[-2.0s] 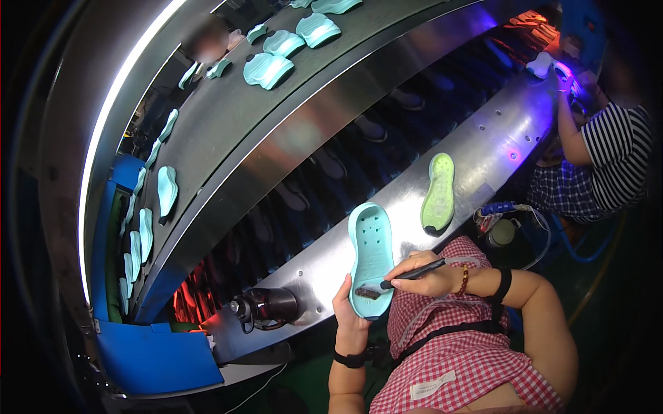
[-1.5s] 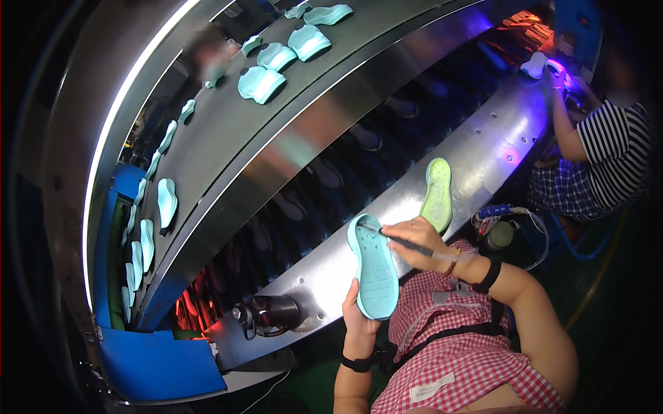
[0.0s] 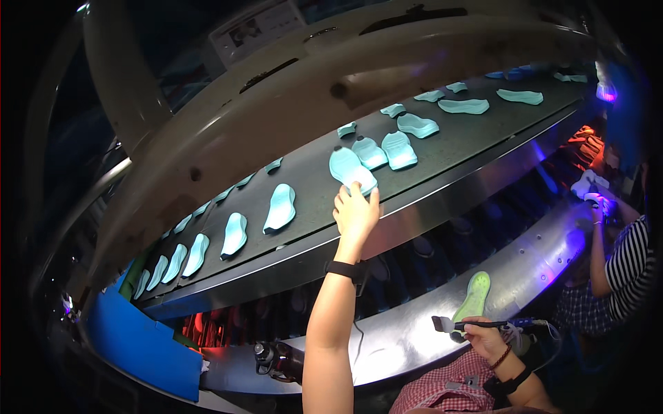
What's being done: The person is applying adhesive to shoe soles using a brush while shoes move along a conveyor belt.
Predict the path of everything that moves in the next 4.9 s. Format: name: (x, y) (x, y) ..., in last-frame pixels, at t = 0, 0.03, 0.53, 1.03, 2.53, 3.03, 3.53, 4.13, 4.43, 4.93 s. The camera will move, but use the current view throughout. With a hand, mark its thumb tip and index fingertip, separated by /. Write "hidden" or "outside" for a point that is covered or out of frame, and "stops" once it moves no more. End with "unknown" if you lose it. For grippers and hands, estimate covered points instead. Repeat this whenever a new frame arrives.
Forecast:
black-handled glue brush: (468, 325) (468, 326) (470, 318) (447, 333) (448, 359) (453, 346) (459, 356) (478, 346) (474, 343) (459, 344)
light blue shoe sole: (352, 172) (350, 172) (338, 234) (412, 358) (386, 349) (387, 344) (420, 326) (435, 353) (424, 353) (420, 355)
left hand: (375, 196)/(354, 187) (371, 195)/(354, 189) (338, 281)/(340, 264) (372, 351)/(410, 340) (345, 355)/(378, 327) (341, 350)/(376, 321) (393, 347)/(416, 335) (409, 353)/(428, 353) (384, 356)/(408, 354) (374, 348)/(415, 329)
right hand: (466, 328)/(464, 321) (467, 328)/(464, 321) (471, 318)/(467, 313) (444, 338)/(439, 332) (442, 372)/(433, 365) (447, 354)/(440, 350) (448, 363)/(441, 356) (472, 358)/(460, 356) (470, 356)/(460, 351) (451, 354)/(446, 348)

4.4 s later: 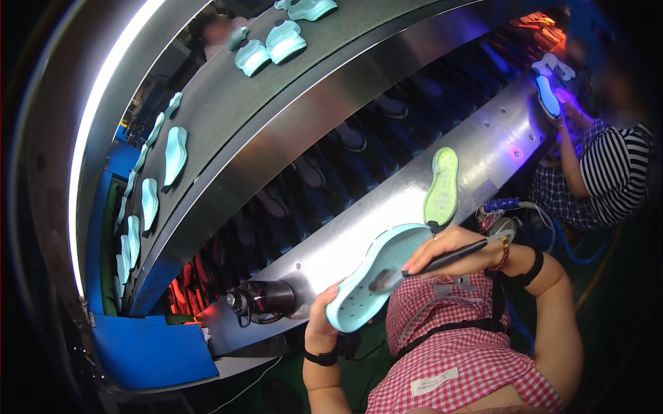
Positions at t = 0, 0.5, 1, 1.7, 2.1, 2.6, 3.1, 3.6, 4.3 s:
black-handled glue brush: (431, 265) (415, 262) (417, 271) (432, 277) (425, 266) (427, 270) (433, 274) (443, 279) (443, 270)
light blue shoe sole: (375, 276) (372, 277) (360, 279) (341, 278) (350, 247) (362, 241) (360, 236) (403, 240) (413, 265)
left hand: (328, 289)/(360, 276) (321, 275)/(359, 245) (312, 284)/(345, 248) (289, 299)/(322, 251) (324, 287)/(339, 246) (337, 275)/(355, 239) (338, 271)/(359, 235) (369, 255)/(390, 241) (391, 268)/(401, 262)
right hand: (429, 283)/(414, 277) (406, 276)/(400, 268) (408, 289)/(397, 279) (427, 293)/(415, 286) (418, 278)/(407, 274) (416, 282)/(406, 276) (425, 292)/(413, 285) (441, 293)/(428, 292) (467, 273)/(449, 276)

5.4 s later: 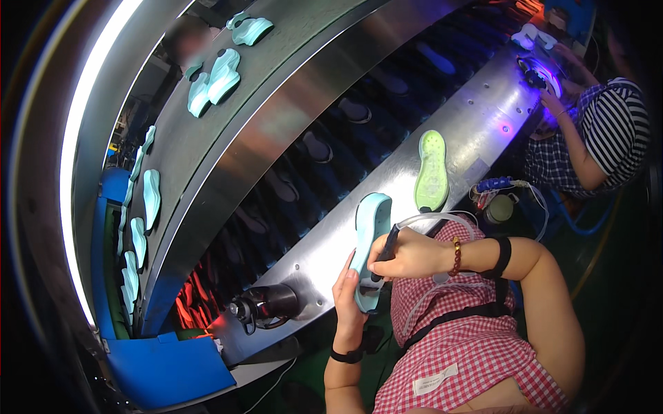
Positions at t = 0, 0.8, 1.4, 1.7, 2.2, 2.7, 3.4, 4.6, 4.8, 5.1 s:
black-handled glue brush: (384, 254) (391, 241) (412, 235) (409, 219) (393, 242) (429, 253) (449, 243) (465, 166) (465, 162) (466, 155)
light blue shoe sole: (370, 248) (373, 248) (364, 247) (367, 246) (379, 249) (362, 243) (375, 238) (186, 148) stops
light blue shoe sole: (199, 95) (199, 95) (199, 95) (199, 95) (199, 95) (199, 95) (199, 95) (199, 95) (199, 95) (219, 71)
left hand: (353, 270)/(358, 251) (357, 266)/(358, 248) (340, 269)/(364, 245) (343, 267)/(369, 244) (364, 261)/(379, 241) (340, 262)/(362, 239) (350, 263)/(371, 235) (216, 99)/(199, 99) (231, 104)/(218, 102) (237, 82)/(223, 90)
right hand: (376, 268)/(375, 270) (380, 254)/(381, 253) (405, 250)/(390, 247) (402, 233)/(391, 227) (389, 257)/(382, 233) (435, 244)/(416, 254) (438, 254)/(422, 256) (482, 154)/(466, 160) (478, 151)/(464, 156) (477, 146)/(462, 153)

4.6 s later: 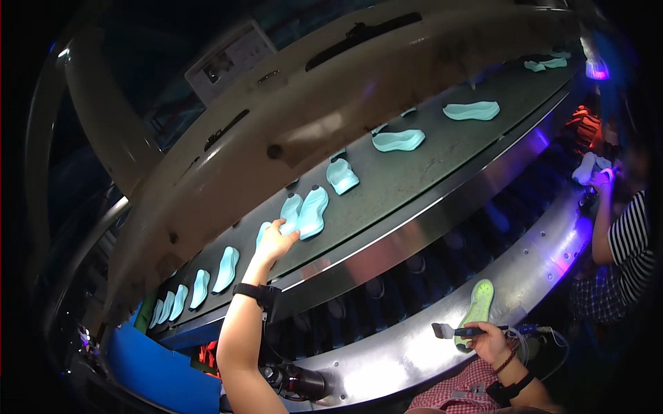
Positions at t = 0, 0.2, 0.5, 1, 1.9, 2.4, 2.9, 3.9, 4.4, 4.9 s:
black-handled glue brush: (464, 331) (467, 327) (472, 320) (471, 322) (464, 330) (434, 347) (442, 379) (448, 382) (446, 364) (451, 382)
light blue shoe sole: (290, 211) (290, 211) (309, 203) (346, 188) (407, 377) (419, 373) (400, 366) (375, 368) (380, 359) (419, 348)
light blue shoe sole: (313, 212) (308, 214) (311, 204) (372, 183) stops
left hand: (297, 232)/(283, 221) (306, 237)/(296, 227) (315, 217)/(302, 215) (353, 204)/(349, 199) (390, 380)/(410, 373) (383, 368)/(418, 352) (366, 365)/(395, 348) (337, 376)/(364, 348) (346, 375)/(376, 345) (389, 365)/(414, 356)
right hand: (481, 323)/(467, 326) (481, 319)/(468, 322) (484, 314)/(470, 317) (484, 315)/(471, 317) (460, 334)/(456, 327) (429, 352)/(425, 346) (440, 388)/(434, 382) (440, 391)/(430, 386) (442, 372)/(434, 366) (444, 390)/(434, 384)

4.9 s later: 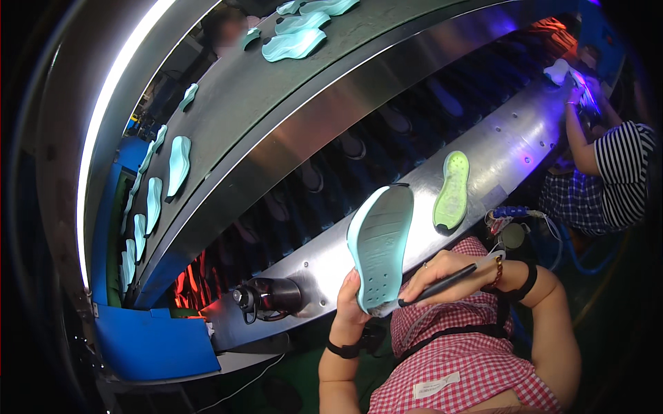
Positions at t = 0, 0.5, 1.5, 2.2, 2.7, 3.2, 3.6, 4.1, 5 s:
black-handled glue brush: (429, 291) (443, 276) (428, 309) (436, 292) (427, 287) (431, 280) (445, 286) (437, 284) (435, 257)
light blue shoe sole: (380, 246) (399, 280) (361, 279) (346, 282) (347, 249) (351, 240) (384, 236) (415, 268) (404, 246)
left hand: (348, 273)/(375, 256) (370, 283)/(392, 275) (309, 280)/(341, 249) (288, 297)/(321, 253) (328, 280)/(347, 246) (332, 275)/(352, 240) (347, 258)/(373, 240) (391, 270)/(406, 268) (379, 261)/(398, 250)
right hand: (423, 302)/(408, 295) (447, 295)/(430, 294) (422, 313)/(412, 306) (430, 304)/(417, 299) (418, 297)/(408, 288) (426, 294)/(414, 288) (442, 299)/(429, 294) (462, 284)/(444, 288) (431, 270)/(421, 266)

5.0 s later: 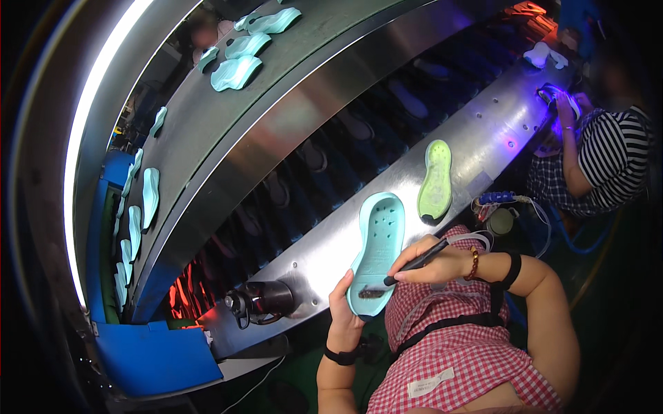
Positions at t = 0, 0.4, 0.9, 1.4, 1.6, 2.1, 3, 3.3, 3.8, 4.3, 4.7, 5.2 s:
black-handled glue brush: (406, 268) (414, 225) (432, 232) (440, 215) (436, 209) (447, 194) (450, 192) (446, 191) (406, 216) (427, 261) stops
light blue shoe sole: (376, 255) (376, 260) (204, 189) (182, 144) stops
light blue shoe sole: (236, 72) (236, 72) (236, 72) (236, 72) (236, 69) (222, 74) (241, 129) (291, 235) (397, 255) (374, 255) (381, 253) (348, 258)
left hand: (350, 272)/(371, 259) (357, 278)/(374, 263) (175, 227)/(195, 183) (190, 111)/(192, 113) (235, 86)/(213, 81) (240, 86)/(235, 69) (202, 179)/(204, 169) (287, 286)/(311, 249) (348, 256)/(388, 228) (333, 260)/(359, 232) (334, 258)/(363, 226) (304, 284)/(325, 235)
right hand: (401, 283)/(393, 277) (407, 228)/(401, 220) (440, 232)/(427, 228) (443, 212)/(434, 210) (437, 208)/(428, 207) (450, 193)/(443, 191) (452, 198)/(446, 189) (447, 194)/(442, 185) (403, 224)/(395, 217) (430, 275)/(419, 270) (415, 276)/(403, 269) (421, 275)/(409, 268)

